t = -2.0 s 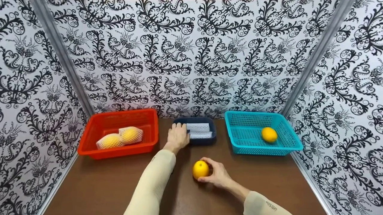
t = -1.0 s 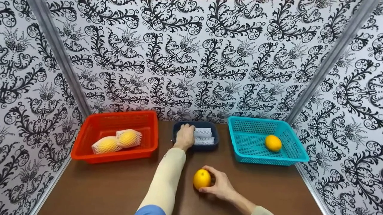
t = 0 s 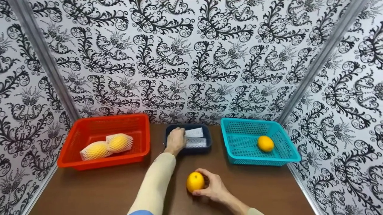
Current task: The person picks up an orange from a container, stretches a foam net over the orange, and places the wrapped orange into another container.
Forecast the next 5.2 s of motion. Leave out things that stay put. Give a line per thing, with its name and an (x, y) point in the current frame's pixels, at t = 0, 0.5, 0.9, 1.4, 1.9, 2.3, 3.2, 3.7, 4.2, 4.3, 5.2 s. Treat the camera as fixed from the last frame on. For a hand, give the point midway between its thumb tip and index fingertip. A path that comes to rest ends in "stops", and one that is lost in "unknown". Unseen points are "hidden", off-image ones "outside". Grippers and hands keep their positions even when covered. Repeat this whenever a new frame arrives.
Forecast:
orange: (195, 182) (195, 181) (189, 181) (168, 180) stops
white foam net sleeve: (192, 133) (189, 131) (185, 136) (183, 140) (186, 151) (186, 156) (189, 166) (189, 167) (188, 172) (192, 171) (179, 161)
left hand: (185, 137) (178, 133) (175, 134) (172, 139) (175, 148) (177, 152) (179, 154) (192, 161) (193, 163) (191, 162) (172, 158)
right hand: (195, 183) (195, 182) (194, 183) (195, 177) (198, 156) (196, 158) (201, 161) (200, 158) (196, 161) (195, 161) (187, 158)

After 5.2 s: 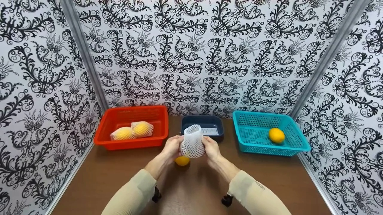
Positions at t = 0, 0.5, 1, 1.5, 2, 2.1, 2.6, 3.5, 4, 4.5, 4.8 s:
orange: (183, 158) (183, 158) (183, 158) (184, 159) (187, 155) (187, 154) (190, 153) (189, 152) (190, 151) (194, 151) (198, 149)
white foam net sleeve: (193, 142) (188, 146) (185, 151) (183, 155) (185, 151) (187, 151) (188, 151) (188, 151) (190, 150) (194, 151) (197, 149)
left hand: (187, 140) (181, 144) (175, 150) (175, 153) (178, 151) (179, 151) (185, 152) (185, 154) (187, 154) (189, 151) (191, 145)
right hand: (200, 140) (195, 145) (195, 151) (193, 155) (196, 151) (197, 150) (198, 151) (197, 151) (198, 148) (195, 152) (200, 149)

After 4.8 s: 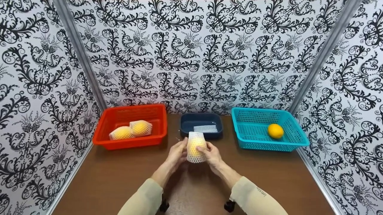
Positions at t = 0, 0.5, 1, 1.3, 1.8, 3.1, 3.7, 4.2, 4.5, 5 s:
orange: (196, 147) (200, 146) (199, 147) (197, 145) (195, 145) (136, 119) (122, 115) (122, 114) (122, 116) (125, 120)
white foam net sleeve: (196, 147) (200, 146) (199, 147) (197, 145) (194, 143) (138, 117) (124, 114) (124, 113) (125, 115) (127, 119)
left hand: (190, 142) (198, 146) (196, 145) (193, 145) (197, 146) (139, 121) (122, 118) (120, 116) (122, 120) (125, 123)
right hand: (199, 147) (201, 144) (201, 147) (201, 147) (197, 146) (168, 144) (161, 141) (158, 139) stops

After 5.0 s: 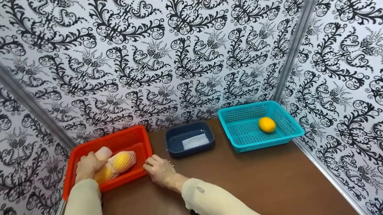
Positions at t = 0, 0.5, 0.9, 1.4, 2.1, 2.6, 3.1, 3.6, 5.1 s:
left hand: (101, 160) (106, 161) (119, 158) (152, 159) (199, 166) (224, 160) (239, 151) (245, 147) (246, 146)
right hand: (146, 169) (147, 174) (154, 168) (184, 158) (230, 135) (262, 125) (275, 122) (273, 122) (265, 123)

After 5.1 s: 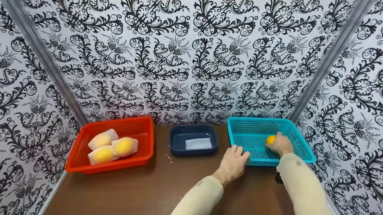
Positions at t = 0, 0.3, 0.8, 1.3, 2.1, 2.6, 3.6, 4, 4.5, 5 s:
orange: (274, 142) (275, 140) (268, 140) (247, 147) (207, 169) (198, 179) (199, 184) stops
left hand: (248, 160) (248, 160) (248, 160) (240, 154) (209, 170) (201, 179) (192, 172) (192, 155) (193, 143) (194, 139)
right hand: (275, 141) (276, 138) (268, 138) (247, 142) (210, 166) (202, 176) (200, 182) stops

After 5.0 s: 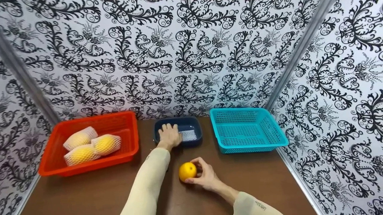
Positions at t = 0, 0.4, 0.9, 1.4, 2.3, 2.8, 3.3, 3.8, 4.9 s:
white foam net sleeve: (186, 136) (186, 136) (185, 134) (180, 130) (182, 151) (186, 159) (180, 160) (185, 163) (190, 166)
left hand: (179, 132) (179, 135) (178, 133) (174, 126) (174, 145) (177, 152) (166, 149) (188, 155) (182, 159)
right hand: (189, 172) (188, 173) (188, 171) (189, 171) (194, 152) (190, 155) (189, 153) (187, 151) (196, 156)

